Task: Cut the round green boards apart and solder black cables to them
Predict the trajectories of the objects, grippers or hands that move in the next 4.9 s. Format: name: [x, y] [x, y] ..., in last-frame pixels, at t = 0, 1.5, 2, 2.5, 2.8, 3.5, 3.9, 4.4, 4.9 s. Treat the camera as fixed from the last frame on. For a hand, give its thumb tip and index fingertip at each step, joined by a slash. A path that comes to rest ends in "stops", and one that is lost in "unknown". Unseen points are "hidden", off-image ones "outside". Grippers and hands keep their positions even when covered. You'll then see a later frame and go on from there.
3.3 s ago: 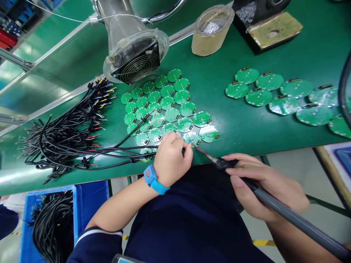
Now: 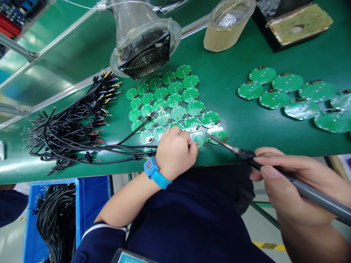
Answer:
soldering iron with grey handle: [285, 179] [315, 199] [320, 196] [305, 194] [312, 194] [310, 185] [314, 186] [255, 157] [232, 146]
long black cable with yellow and blue leads: [115, 148] [124, 147] [124, 147] [124, 147] [124, 147] [124, 147] [124, 147] [124, 147] [129, 157]
long black cable with yellow and blue leads: [104, 148] [133, 150] [132, 150] [132, 150] [131, 151] [130, 151] [131, 151] [131, 155] [139, 154]
left hand: [193, 142]/[191, 148] [219, 138]/[215, 145] [218, 138]/[214, 145] [217, 138]/[211, 145] [216, 138]/[210, 145] [213, 138]/[215, 142] [212, 137]/[211, 142] [199, 149]/[195, 144] [139, 170]/[136, 158]
right hand: [258, 165]/[257, 161] [269, 175]/[270, 170] [275, 174]/[281, 167] [265, 172]/[264, 166] [272, 173]/[273, 166] [266, 165]/[266, 160] [274, 166]/[276, 160] [228, 148]/[224, 141] [203, 153]/[214, 137]

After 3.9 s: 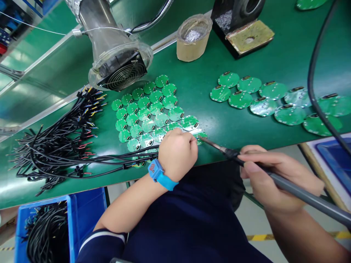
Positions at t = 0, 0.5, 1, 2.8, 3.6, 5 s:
soldering iron with grey handle: [271, 177] [227, 155] [208, 147] [213, 144] [221, 141] [175, 151]
long black cable with yellow and blue leads: [114, 157] [114, 157] [118, 168] [94, 191] stops
long black cable with yellow and blue leads: [120, 161] [113, 169] [117, 172] [92, 193] stops
bunch of coiled black cables with red leads: hidden hidden hidden outside [88, 140] [81, 141]
left hand: [192, 140]/[192, 145] [180, 153]/[177, 148] [128, 180]/[126, 168] outside [119, 118]/[124, 119] [138, 161]/[138, 165]
right hand: [242, 162]/[241, 156] [205, 149]/[201, 143] [185, 156]/[193, 140] [192, 146]/[196, 139] [199, 139]/[200, 129] [163, 154]/[159, 153]

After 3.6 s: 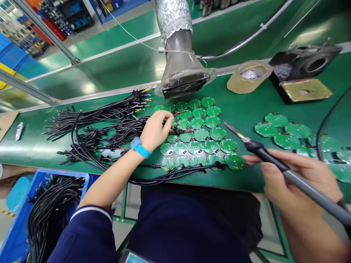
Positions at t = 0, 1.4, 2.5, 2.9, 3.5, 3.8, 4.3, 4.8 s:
soldering iron with grey handle: [285, 170] [224, 166] [222, 166] [231, 160] [257, 158] [254, 158] [248, 152] [249, 153]
left hand: [171, 120]/[173, 122] [171, 164]/[168, 167] [169, 164]/[168, 168] [169, 163]/[167, 167] [191, 129]/[188, 130] [180, 139]/[181, 138] [188, 161]/[184, 164] [186, 160]/[184, 166]
right hand: [257, 163]/[260, 153] [205, 165]/[203, 163] [204, 166]/[201, 163] [223, 159]/[223, 155] [244, 152]/[247, 148] [234, 152]/[233, 150] [227, 153]/[225, 153] [225, 153]/[223, 155]

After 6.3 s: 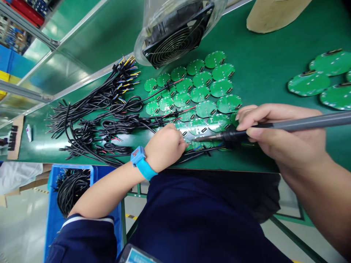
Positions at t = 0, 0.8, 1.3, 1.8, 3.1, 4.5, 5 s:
soldering iron with grey handle: [269, 128] [266, 131] [268, 132] [300, 123] [319, 112] [308, 121] hidden
coiled black cable with red leads: [117, 127] [117, 127] [117, 126] [117, 127] [129, 142] stops
left hand: [182, 142]/[180, 149] [186, 145]/[178, 148] [185, 143]/[178, 146] [186, 143]/[178, 145] [204, 140]/[201, 144] stops
right hand: [240, 129]/[239, 132] [232, 133]/[230, 134] [241, 131]/[239, 134] [293, 122]/[291, 111] [282, 119]/[271, 117] [272, 126]/[269, 123] unknown

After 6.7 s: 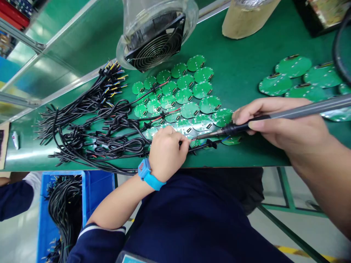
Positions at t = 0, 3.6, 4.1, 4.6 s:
soldering iron with grey handle: [269, 119] hidden [320, 144] [331, 135]
coiled black cable with red leads: [118, 124] [148, 116] stops
left hand: [187, 139]/[186, 144] [206, 135]/[206, 139] [207, 135]/[205, 140] [205, 133]/[202, 138]

